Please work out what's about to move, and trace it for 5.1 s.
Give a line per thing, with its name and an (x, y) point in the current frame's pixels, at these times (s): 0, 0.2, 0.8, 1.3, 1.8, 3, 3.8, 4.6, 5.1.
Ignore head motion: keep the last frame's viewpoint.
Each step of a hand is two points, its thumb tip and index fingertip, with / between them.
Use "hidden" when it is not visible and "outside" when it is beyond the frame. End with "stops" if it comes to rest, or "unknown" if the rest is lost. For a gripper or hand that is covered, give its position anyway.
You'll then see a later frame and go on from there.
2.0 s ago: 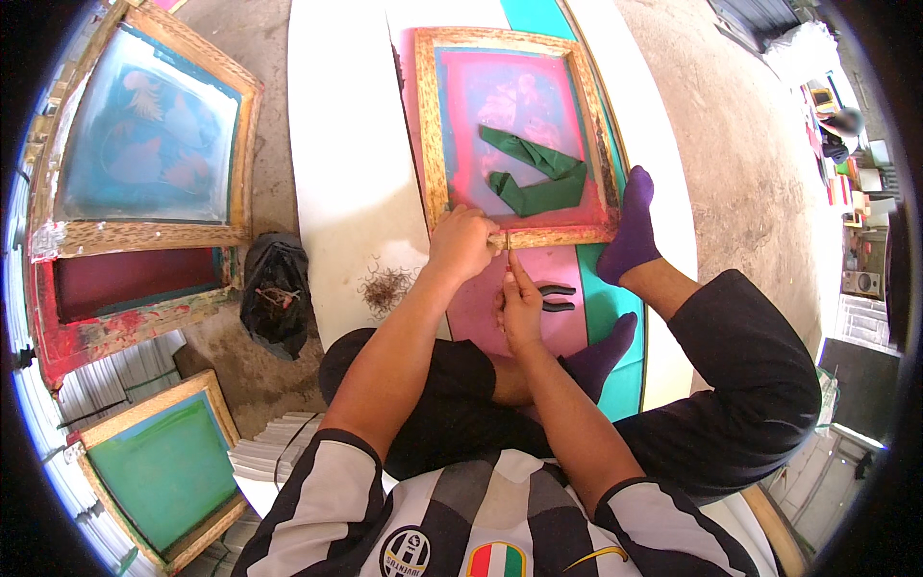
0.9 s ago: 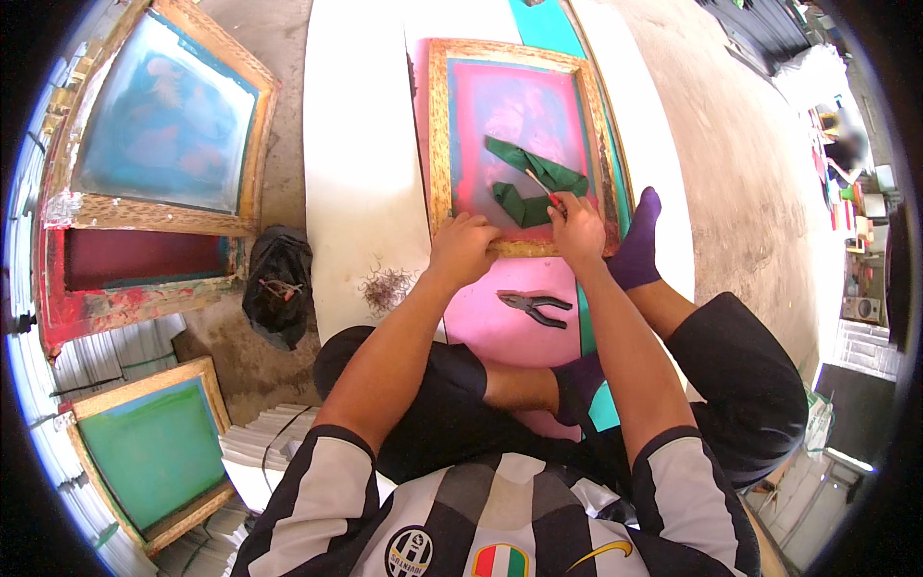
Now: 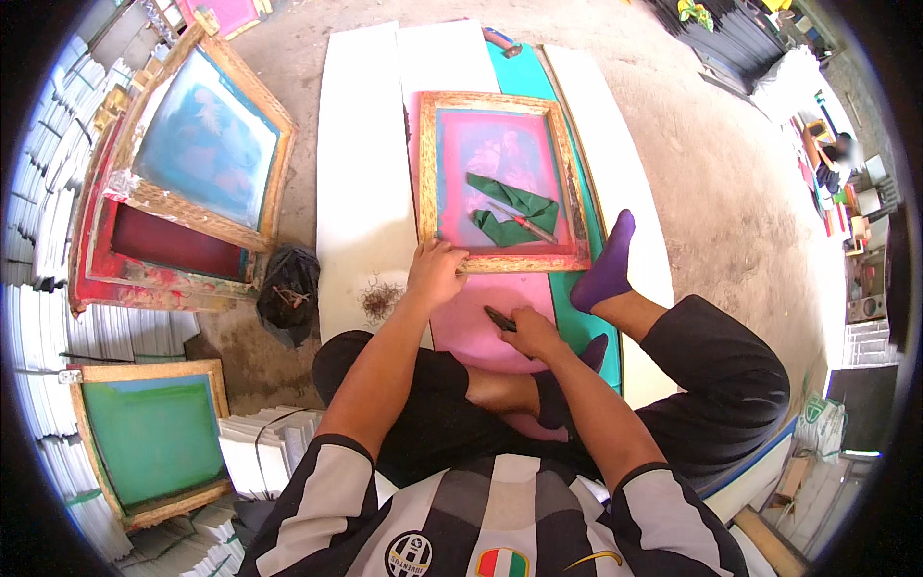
black-handled pliers: (508, 323) (508, 317) (496, 288) (492, 283) (481, 288) (456, 303) (483, 300) (480, 293) (478, 310)
left hand: (464, 277)/(466, 255) (465, 279)/(466, 258) (478, 272)/(473, 259) (482, 271)/(476, 259) (478, 268)/(477, 256) (451, 270)/(445, 279) (423, 277)/(411, 265) (438, 279)/(427, 266) (451, 276)/(444, 266)
right hand: (504, 334)/(516, 321) (499, 319)/(505, 320) (502, 293)/(505, 291) (502, 288)/(508, 289) (484, 287)/(483, 297) (459, 311)/(466, 310) (468, 292)/(471, 295) (481, 279)/(483, 288) (478, 299)/(479, 305)

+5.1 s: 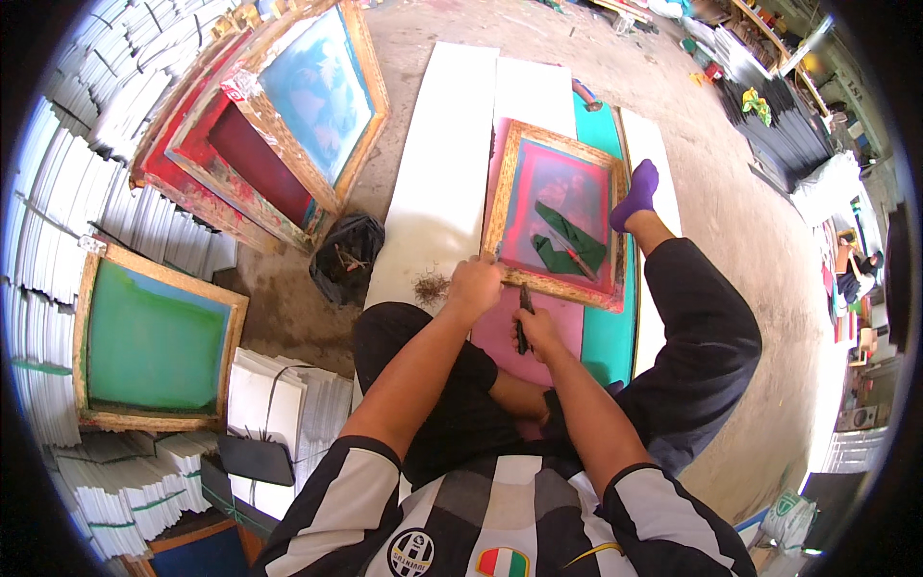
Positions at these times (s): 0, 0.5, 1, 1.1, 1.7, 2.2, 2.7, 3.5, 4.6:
left hand: (499, 283)/(495, 274) (479, 287)/(470, 286) (442, 293)/(425, 292) (450, 295)/(432, 292) (473, 288)/(470, 274) (473, 286)/(468, 272) (486, 293)/(487, 274) (431, 284)/(418, 287) (469, 285)/(464, 282)

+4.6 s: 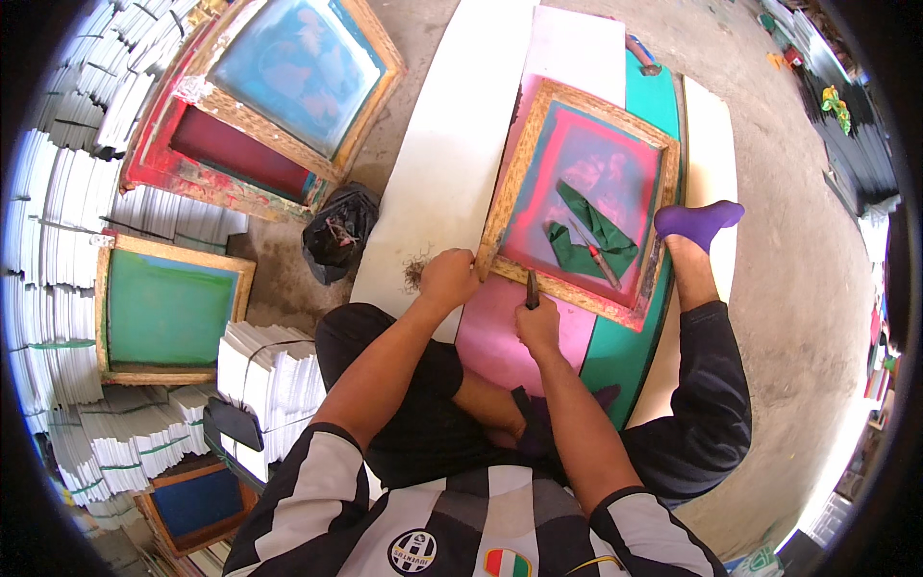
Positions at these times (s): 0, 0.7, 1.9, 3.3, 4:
left hand: (469, 272)/(467, 267) (470, 271)/(472, 265) (474, 271)/(469, 269) (440, 262)/(423, 262) (464, 263)/(459, 263)
right hand: (522, 307)/(523, 309) (533, 310)/(535, 310) (527, 308)/(535, 303) (529, 307)/(531, 309) (529, 306)/(540, 300)

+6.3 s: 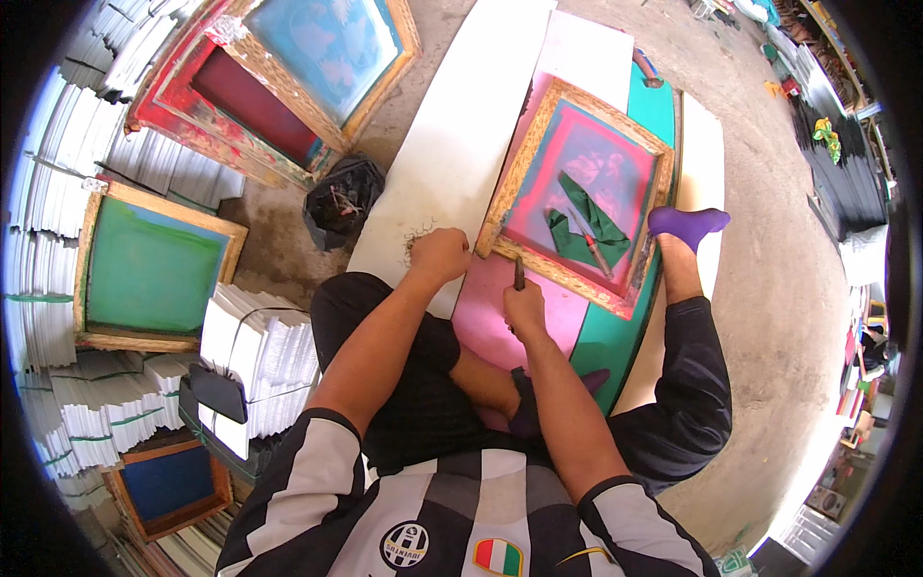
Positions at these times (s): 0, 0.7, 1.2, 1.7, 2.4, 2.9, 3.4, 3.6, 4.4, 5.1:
black-handled pliers: (519, 284) (517, 291) (509, 291) (509, 292) (515, 295) (520, 282) (516, 281) (517, 282) (459, 290) (487, 276)
left hand: (462, 254)/(463, 248) (463, 254)/(463, 254) (467, 255)/(466, 253) (467, 256)/(466, 253) (464, 255)/(465, 253) (489, 254)/(479, 250) (486, 254)/(473, 233) (484, 254)/(471, 233) (449, 245)/(450, 253) (442, 269)/(432, 263)
right hand: (512, 290)/(508, 295) (507, 292)/(507, 291) (499, 285)/(499, 286) (497, 293)/(499, 291) (505, 294)/(504, 290) (513, 293)/(512, 296) (511, 290)/(513, 289) (511, 291)/(511, 290) (446, 302)/(443, 298) (479, 292)/(478, 276)

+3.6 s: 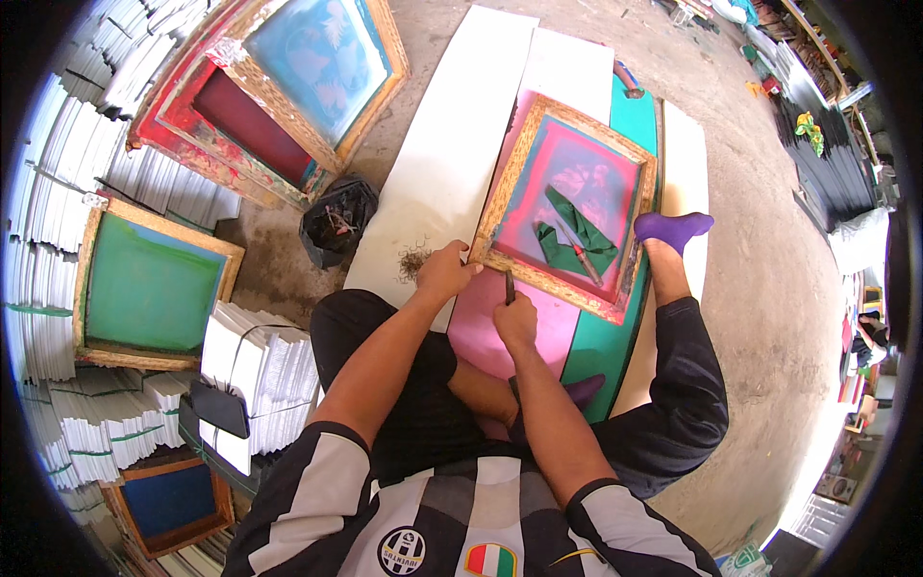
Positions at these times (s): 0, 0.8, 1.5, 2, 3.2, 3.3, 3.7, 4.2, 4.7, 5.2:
black-handled pliers: (511, 294) (454, 303) (481, 290) (515, 302) (505, 309) (512, 307) (512, 305) (518, 302) (517, 292) (516, 293)
left hand: (478, 268)/(464, 249) (444, 259)/(445, 268) (437, 284)/(427, 279) (456, 327)/(465, 316) (432, 257)/(422, 255) (452, 255)/(445, 252) (480, 257)/(474, 249) stops
right hand: (505, 303)/(505, 302) (442, 315)/(440, 311) (473, 305)/(472, 290) (506, 316)/(501, 299) (494, 306)/(492, 300) (501, 302)/(498, 300) (502, 300)/(501, 308) (505, 299)/(507, 303) (512, 299)/(519, 306) (511, 299)/(518, 306)

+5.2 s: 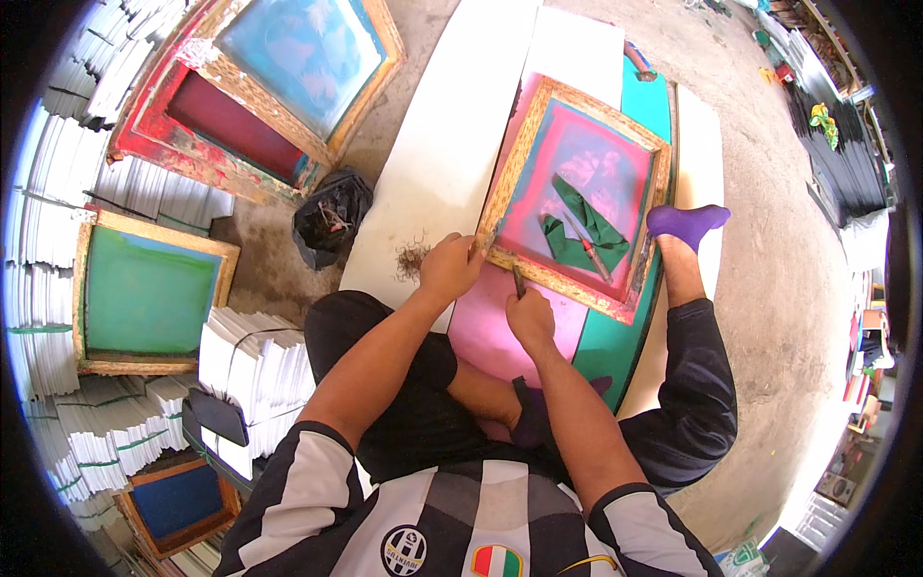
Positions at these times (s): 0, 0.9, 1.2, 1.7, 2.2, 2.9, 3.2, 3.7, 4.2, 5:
black-handled pliers: (521, 290) (543, 283) (494, 289) (446, 296) (501, 306) (504, 298) (503, 293) (500, 294) (490, 305) (505, 292)
left hand: (482, 251)/(476, 245) (484, 269)/(476, 242) (474, 253)/(470, 258) (429, 254)/(425, 267) (420, 259)/(406, 259) (474, 268)/(475, 251) (475, 268)/(475, 251) (468, 268)/(473, 247) (474, 275)/(476, 266) (438, 267)/(426, 263)
right hand: (515, 296)/(523, 303) (533, 288)/(540, 292) (484, 298)/(489, 301) (437, 307)/(438, 303) (489, 301)/(487, 295) (492, 294)/(494, 299) (495, 293)/(494, 297) (488, 302)/(490, 299) (477, 314)/(476, 306) (496, 291)/(496, 294)

